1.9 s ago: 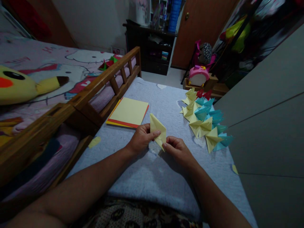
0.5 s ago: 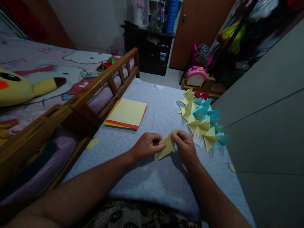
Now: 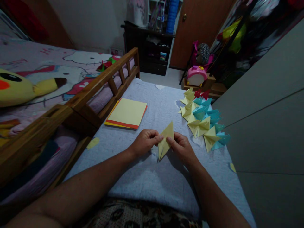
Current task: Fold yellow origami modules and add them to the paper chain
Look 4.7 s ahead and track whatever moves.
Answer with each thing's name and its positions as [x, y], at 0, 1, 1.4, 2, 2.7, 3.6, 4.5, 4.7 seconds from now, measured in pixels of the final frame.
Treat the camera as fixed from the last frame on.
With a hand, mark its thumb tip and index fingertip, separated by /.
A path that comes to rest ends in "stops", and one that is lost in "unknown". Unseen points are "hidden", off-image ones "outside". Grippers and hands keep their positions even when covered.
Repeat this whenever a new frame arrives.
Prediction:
folded yellow origami module: [166, 141] [170, 133] [180, 128] [166, 138] [160, 138] stops
left hand: [165, 137]/[158, 144] [169, 144]/[167, 149] [166, 143]/[162, 150] [161, 137]/[165, 136] [157, 139]/[158, 141] [155, 142]/[161, 137] [157, 137]/[158, 139] [158, 137]/[158, 138]
right hand: [166, 138]/[163, 140] [168, 134]/[168, 140] [178, 128]/[178, 135] [171, 136]/[164, 131] [165, 142]/[160, 143] [164, 142]/[158, 137] [166, 138]/[163, 138] [166, 137]/[163, 138]

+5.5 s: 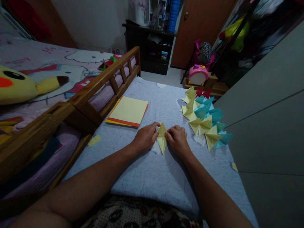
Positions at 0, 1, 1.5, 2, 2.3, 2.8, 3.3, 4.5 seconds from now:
left hand: [158, 132]/[161, 128] [163, 138]/[165, 136] [161, 136]/[163, 137] [161, 134]/[162, 134] [159, 134]/[161, 133] [157, 134]/[161, 134] [158, 135]/[159, 137] [160, 130]/[159, 129]
right hand: [166, 132]/[165, 134] [166, 132]/[167, 134] [169, 132]/[167, 132] [164, 133]/[166, 133] [164, 134]/[166, 133] [169, 134]/[166, 132] [166, 135]/[167, 135] [168, 140]/[162, 134]

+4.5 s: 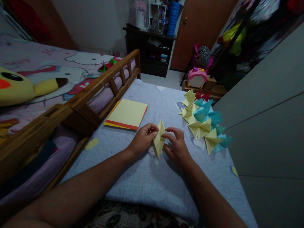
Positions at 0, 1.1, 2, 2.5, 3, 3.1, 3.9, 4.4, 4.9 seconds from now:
left hand: [159, 133]/[158, 132] [155, 139]/[155, 141] [157, 136]/[155, 140] [156, 134]/[154, 137] [156, 135]/[154, 136] [156, 135]/[154, 136] [157, 136]/[159, 133] [155, 137]/[159, 132] [154, 137]/[159, 131]
right hand: [167, 143]/[161, 137] [165, 139]/[162, 140] [164, 136]/[163, 139] [164, 136]/[163, 138] [164, 136]/[164, 137] [164, 136]/[162, 136] [161, 145]/[154, 140] [163, 146]/[158, 141] [170, 145]/[164, 143]

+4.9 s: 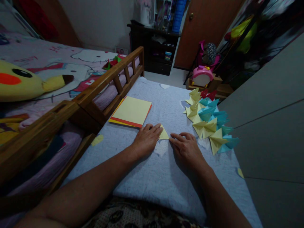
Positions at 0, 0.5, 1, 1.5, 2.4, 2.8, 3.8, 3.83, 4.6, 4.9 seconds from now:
folded yellow origami module: [163, 134] [162, 133] [163, 133] [164, 138] stops
left hand: [157, 136]/[163, 129] [156, 136]/[163, 128] [154, 138]/[160, 121] [160, 136]/[161, 130] [166, 137]/[167, 140] [165, 138]/[168, 140] [168, 138]/[165, 140] [168, 138]/[165, 140] [171, 140]/[169, 141] [171, 140]/[170, 141]
right hand: [174, 144]/[168, 142] [165, 147]/[158, 141] [171, 141]/[168, 137] [172, 141]/[168, 142] [171, 139]/[170, 138] [172, 139]/[170, 140] [172, 140]/[169, 142] [171, 140]/[169, 142] [170, 139]/[171, 142] [170, 139]/[171, 142]

